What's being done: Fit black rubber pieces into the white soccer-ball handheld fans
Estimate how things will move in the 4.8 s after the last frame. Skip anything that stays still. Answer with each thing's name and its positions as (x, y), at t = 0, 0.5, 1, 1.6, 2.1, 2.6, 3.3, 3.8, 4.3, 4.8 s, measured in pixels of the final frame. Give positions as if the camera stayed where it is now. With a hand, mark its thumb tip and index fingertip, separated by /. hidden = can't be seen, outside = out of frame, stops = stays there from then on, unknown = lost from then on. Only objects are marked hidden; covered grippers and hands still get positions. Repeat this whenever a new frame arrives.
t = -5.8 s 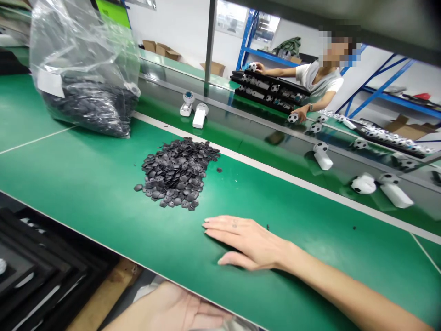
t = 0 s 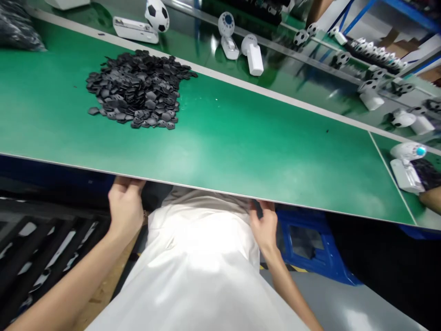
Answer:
handful of black rubber pentagons: (167, 78) (167, 78) (167, 78) (147, 68) (204, 96) (226, 89) (241, 77) stops
left hand: (157, 178)/(159, 177) (174, 216)/(178, 213) (122, 112)/(120, 95) (177, 126)/(175, 86) (216, 124)/(205, 98) (206, 131)/(215, 111) (222, 112)/(223, 109) (227, 113)/(227, 114) (230, 109)/(228, 111) (240, 98)/(234, 107)
right hand: (245, 204)/(242, 199) (226, 214)/(219, 209) (230, 182)/(215, 176) (146, 70)/(141, 65) (210, 119)/(200, 101) (244, 113)/(239, 107) (239, 116)/(237, 117) (243, 110)/(242, 112) (241, 122)/(243, 120) (243, 121)/(246, 125)

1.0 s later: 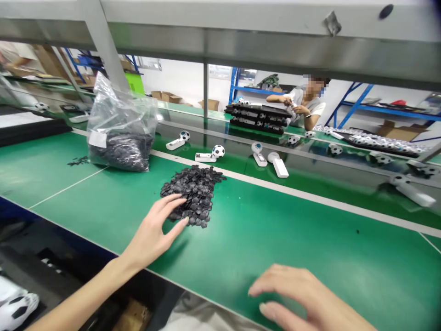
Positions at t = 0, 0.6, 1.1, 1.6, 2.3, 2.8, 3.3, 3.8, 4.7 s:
handful of black rubber pentagons: (206, 182) (203, 178) (237, 196) (254, 197) (265, 195) stops
left hand: (186, 216)/(186, 200) (214, 216)/(218, 189) (245, 216)/(237, 191) (237, 226)/(245, 206) (250, 207)/(251, 202) (254, 206)/(254, 206) (257, 203)/(255, 203) (264, 195)/(260, 200) (261, 200)/(258, 204)
right hand: (262, 309)/(248, 296) (201, 176)/(198, 171) (241, 212)/(233, 194) (269, 208)/(264, 201) (265, 210)/(263, 211) (268, 203)/(267, 204) (267, 215)/(269, 213) (269, 215)/(272, 218) (266, 216)/(267, 221)

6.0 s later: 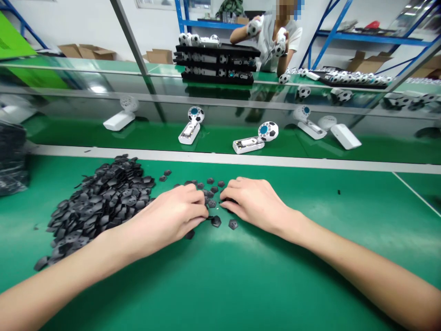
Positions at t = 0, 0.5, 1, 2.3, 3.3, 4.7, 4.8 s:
white soccer-ball handheld fan: (123, 116) (123, 116) (123, 116) (123, 116) (166, 99) (158, 130) (161, 135)
left hand: (203, 215)/(202, 225) (196, 212)/(200, 209) (194, 207)/(197, 205) (192, 161)/(186, 169) (169, 84)/(175, 96) (159, 99)/(159, 112) (155, 97)/(163, 115)
right hand: (224, 202)/(224, 204) (226, 199)/(228, 208) (280, 176)/(285, 187) (216, 227)/(223, 224) (222, 230)/(229, 228) (185, 142)/(183, 139) (186, 144)/(186, 141)

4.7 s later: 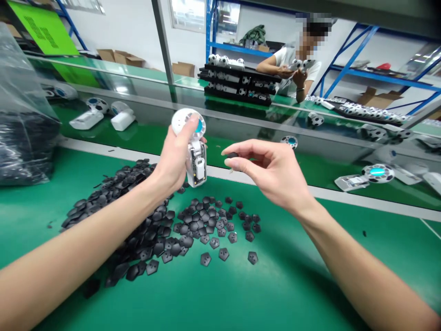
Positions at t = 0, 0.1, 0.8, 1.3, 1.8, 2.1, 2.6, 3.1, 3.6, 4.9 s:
white soccer-ball handheld fan: (193, 143) (195, 148) (211, 155) (208, 157) (211, 158) (212, 158) (213, 157) (209, 157) (207, 154) (200, 169)
black rubber pentagon piece: (232, 155) (232, 156) (232, 151) (223, 155) (226, 153) (223, 156) (221, 159) (217, 154) (213, 150) (216, 176)
left hand: (202, 115)/(194, 125) (200, 114)/(197, 128) (209, 125)/(216, 130) (220, 131)/(214, 123) (224, 130)/(220, 136) (225, 131)/(221, 137) (240, 165)/(224, 142) (231, 151)/(218, 138) (232, 151)/(218, 135) (211, 159)/(222, 162)
right hand: (224, 161)/(221, 157) (224, 162)/(223, 159) (224, 154)/(230, 154) (218, 155)/(224, 157) (217, 156)/(227, 158) (220, 159)/(224, 159) (226, 163)/(218, 162) (237, 180)/(234, 181) (235, 201)/(234, 209) (199, 183)/(223, 185)

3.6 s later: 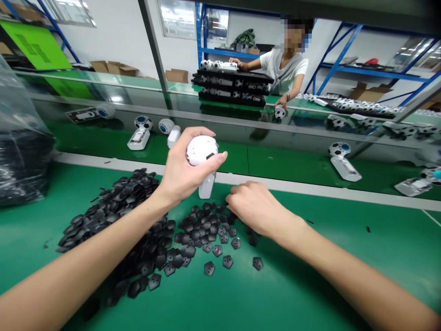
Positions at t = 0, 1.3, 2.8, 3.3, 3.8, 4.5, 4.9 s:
white soccer-ball handheld fan: (204, 161) (196, 180) (180, 156) (182, 158) (180, 156) (197, 166) (220, 198)
black rubber pentagon piece: (210, 156) (214, 186) (168, 130) (170, 131) (167, 129) (188, 136) (217, 160)
black rubber pentagon piece: hidden hidden hidden hidden (233, 214) (228, 178) (233, 174)
left hand: (229, 155)/(214, 140) (207, 169)/(219, 170) (158, 107)/(168, 128) (162, 111)/(169, 128) (162, 111)/(165, 124) (184, 113)/(189, 134) (219, 145)/(220, 159)
right hand: (236, 205)/(236, 214) (196, 195)/(222, 194) (238, 213)/(236, 209) (242, 207)/(247, 220) (242, 206)/(249, 219) (230, 183)/(224, 186) (227, 181)/(234, 179)

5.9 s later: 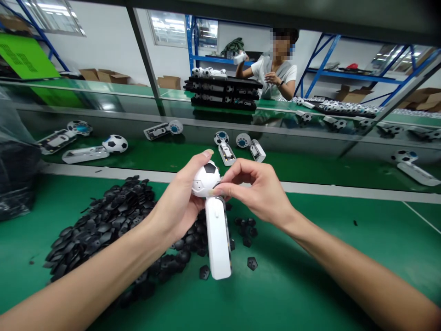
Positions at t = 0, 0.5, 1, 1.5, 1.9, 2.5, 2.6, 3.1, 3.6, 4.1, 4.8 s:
white soccer-ball handheld fan: (214, 204) (210, 211) (207, 216) (184, 167) (187, 168) (201, 147) (205, 148) (198, 135) (197, 136) (192, 127) (182, 130)
black rubber pentagon piece: (210, 168) (214, 172) (209, 167) (178, 148) (184, 152) hidden hidden hidden hidden hidden hidden
black rubber pentagon piece: (216, 186) (220, 190) (215, 191) (188, 159) hidden hidden hidden hidden hidden hidden hidden
black rubber pentagon piece: hidden hidden hidden (229, 206) (226, 206) (229, 159) (231, 156) (220, 171) (210, 164) (201, 159) (184, 178)
left hand: (215, 151)/(210, 171) (222, 155)/(214, 171) (217, 145)/(209, 158) (174, 128)/(177, 139) (190, 132)/(179, 159) (222, 168)/(214, 138) (222, 162)/(218, 144) (212, 154)/(220, 157) (226, 169)/(211, 162) (220, 158)/(213, 137) (194, 130)/(194, 141)
right hand: (205, 192)/(224, 189) (204, 197)/(233, 186) (210, 187)/(233, 177) (234, 207)/(228, 206) (229, 204)/(229, 208) (226, 156)/(235, 164) (223, 156)/(234, 164) (210, 174)/(226, 178) (221, 172)/(215, 177) (215, 207)/(216, 204) (211, 193)/(210, 198)

